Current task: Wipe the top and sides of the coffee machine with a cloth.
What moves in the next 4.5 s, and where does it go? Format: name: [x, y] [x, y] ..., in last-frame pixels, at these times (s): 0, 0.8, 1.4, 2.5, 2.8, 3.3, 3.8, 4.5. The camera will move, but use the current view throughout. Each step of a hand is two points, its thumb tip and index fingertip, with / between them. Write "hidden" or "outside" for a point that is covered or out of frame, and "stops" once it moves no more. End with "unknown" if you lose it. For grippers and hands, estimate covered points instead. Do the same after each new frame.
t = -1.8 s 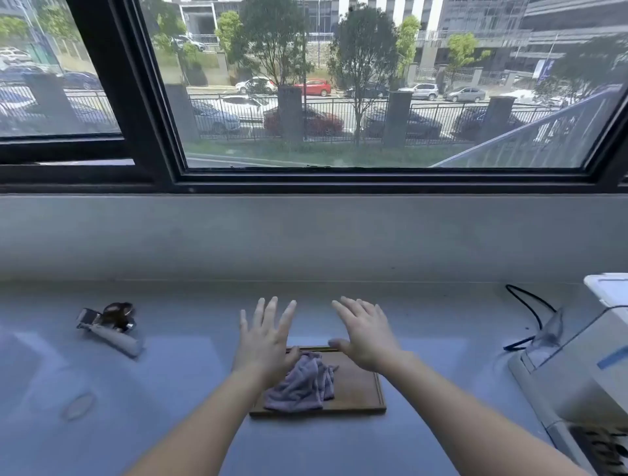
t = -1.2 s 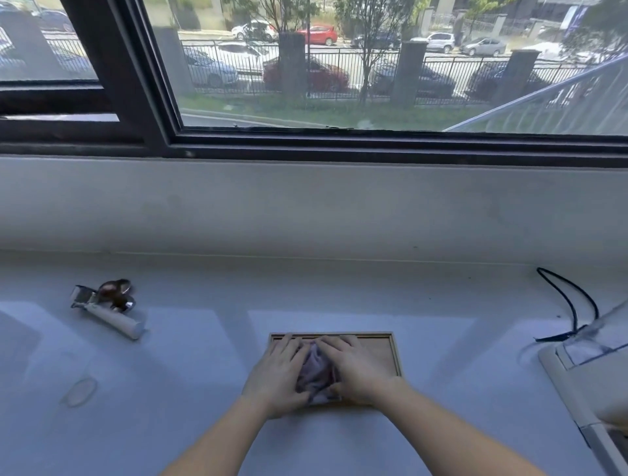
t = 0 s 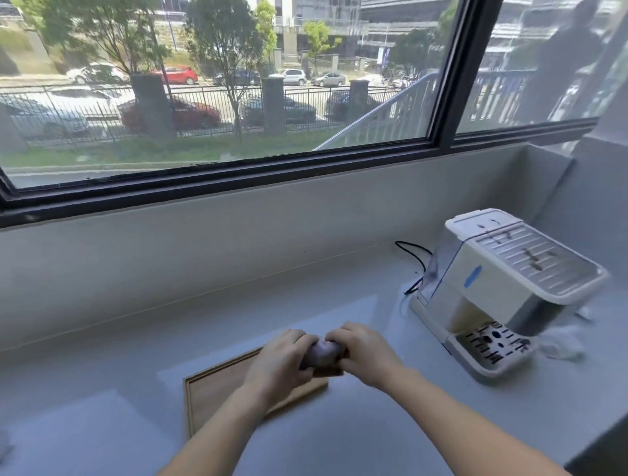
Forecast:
light purple cloth: [322, 355] [599, 337] outside [598, 256] [613, 263] [590, 258] [592, 259] [584, 259]
left hand: [310, 367]/[317, 339] [529, 347]/[549, 311] [613, 295]/outside [583, 296]/[575, 287] [581, 295]/[576, 289] [576, 283]/[573, 290] [573, 282]/[567, 290] [579, 282]/[573, 290]
right hand: [342, 359]/[330, 344] [588, 339]/[562, 310] outside [572, 248]/[562, 240] [580, 267]/[570, 256] [569, 257]/[552, 246] [567, 258]/[548, 248] [557, 257]/[540, 246]

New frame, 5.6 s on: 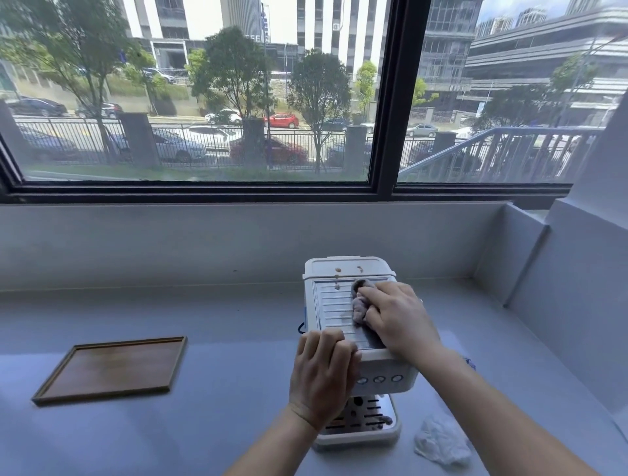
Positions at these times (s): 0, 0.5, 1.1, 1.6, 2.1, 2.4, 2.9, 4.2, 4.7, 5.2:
light purple cloth: [362, 303] [343, 312] [367, 322] [345, 295] [344, 281] [341, 286] [371, 287] [364, 267] [368, 263] [356, 258]
left hand: [356, 349]/[349, 351] [351, 353]/[352, 351] [382, 344]/[377, 308] [344, 294]/[345, 288] [334, 276]/[342, 271] [331, 280]/[334, 277] [364, 285]/[363, 282] [358, 261]/[357, 265] [364, 260]/[365, 258] [351, 254]/[349, 257]
right hand: [371, 306]/[359, 293] [349, 318]/[342, 292] [384, 314]/[378, 297] [384, 319]/[379, 304] [385, 323]/[376, 312] [384, 325]/[377, 316] [400, 322]/[390, 309] [388, 323]/[384, 322] stops

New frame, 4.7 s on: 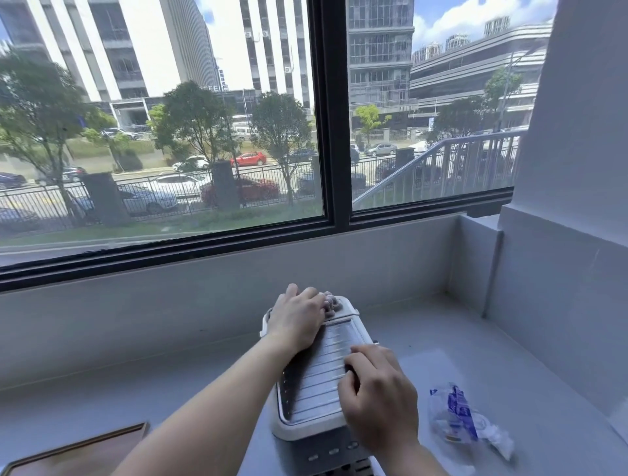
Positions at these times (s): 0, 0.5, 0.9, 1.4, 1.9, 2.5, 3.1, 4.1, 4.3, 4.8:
light purple cloth: [328, 305] [315, 301] [306, 362] [332, 422] [369, 418] [342, 388] [351, 328] [379, 359] [396, 406] [365, 349]
left hand: [322, 304]/[324, 300] [309, 299]/[309, 301] [297, 362]/[305, 345] [335, 447]/[330, 412] [362, 375]/[380, 365] [318, 399]/[316, 374] [315, 401]/[314, 374] [311, 397]/[313, 379] [309, 398]/[314, 378] [310, 397]/[315, 374]
right hand: [352, 379]/[347, 377] [353, 380]/[346, 375] [356, 378]/[346, 373] [354, 364]/[343, 356] [366, 422]/[369, 353] [332, 392]/[349, 356] [360, 314]/[352, 313] [370, 355]/[374, 352] [404, 385]/[388, 392] [370, 348]/[364, 345]

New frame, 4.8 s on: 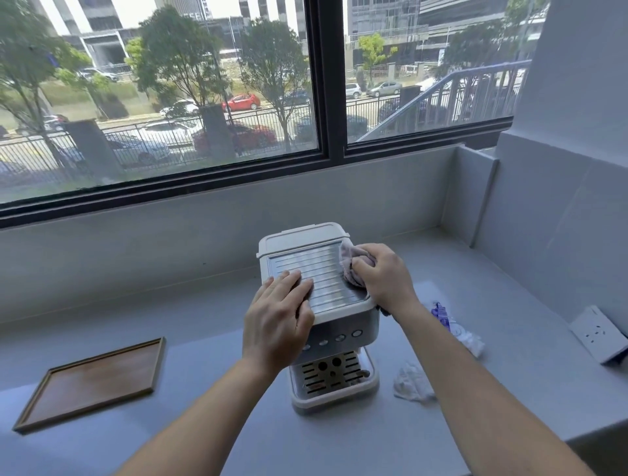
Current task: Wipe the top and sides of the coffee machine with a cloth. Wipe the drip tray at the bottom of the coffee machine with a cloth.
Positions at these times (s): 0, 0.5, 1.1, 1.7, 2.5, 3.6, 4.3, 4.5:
light purple cloth: [353, 263] [377, 294] [390, 363] [371, 407] [375, 379] [346, 364] [330, 366] [337, 358]
left hand: [303, 299]/[307, 283] [303, 297]/[308, 291] [305, 298]/[310, 285] [282, 408]/[266, 387] [303, 402]/[285, 383] stops
right hand: [358, 261]/[353, 260] [384, 295]/[382, 292] [387, 360]/[390, 355] [372, 416]/[366, 400] [379, 384]/[380, 366] [347, 365]/[347, 354] [332, 376]/[327, 365] [339, 358]/[337, 353]

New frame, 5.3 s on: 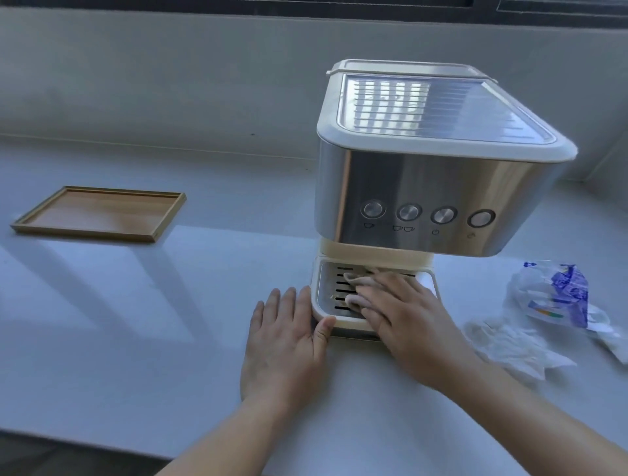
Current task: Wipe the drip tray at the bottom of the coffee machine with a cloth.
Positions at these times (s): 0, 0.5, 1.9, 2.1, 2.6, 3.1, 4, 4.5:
light purple cloth: [361, 292] [388, 281] [383, 289] [381, 274] [408, 293] [394, 298] [316, 275] [399, 359]
left hand: [326, 316]/[305, 284] [326, 317]/[305, 285] [326, 317]/[305, 286] [326, 317]/[306, 286] [360, 330]/[344, 266] [387, 302]/[387, 289] [306, 282]/[319, 281] [405, 399]/[409, 372]
right hand: [368, 308]/[357, 296] [389, 285]/[379, 272] [390, 306]/[378, 283] [387, 273]/[387, 275] [436, 292]/[439, 268] [391, 333]/[436, 287] [411, 320]/[426, 289] [439, 318]/[446, 285]

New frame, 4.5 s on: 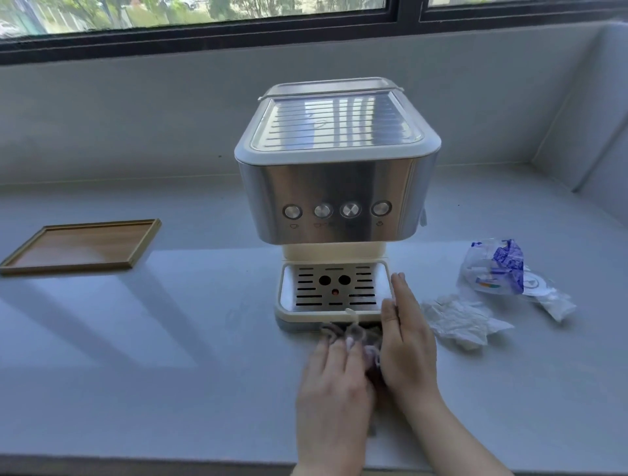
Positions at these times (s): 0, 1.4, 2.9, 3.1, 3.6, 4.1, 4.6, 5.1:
light purple cloth: [357, 343] [358, 343] [256, 381] [183, 372] [39, 330] [21, 331] [60, 341] [50, 344]
left hand: [363, 378]/[368, 354] [307, 313]/[286, 278] [229, 401]/[230, 384] [157, 393]/[158, 378] outside outside [23, 363]/[48, 343] [22, 366]/[49, 339]
right hand: [387, 301]/[391, 271] [361, 374]/[366, 336] [290, 401]/[285, 392] [225, 387]/[218, 379] [77, 338]/[71, 325] [51, 337]/[46, 326] [79, 350]/[80, 336] [66, 355]/[73, 334]

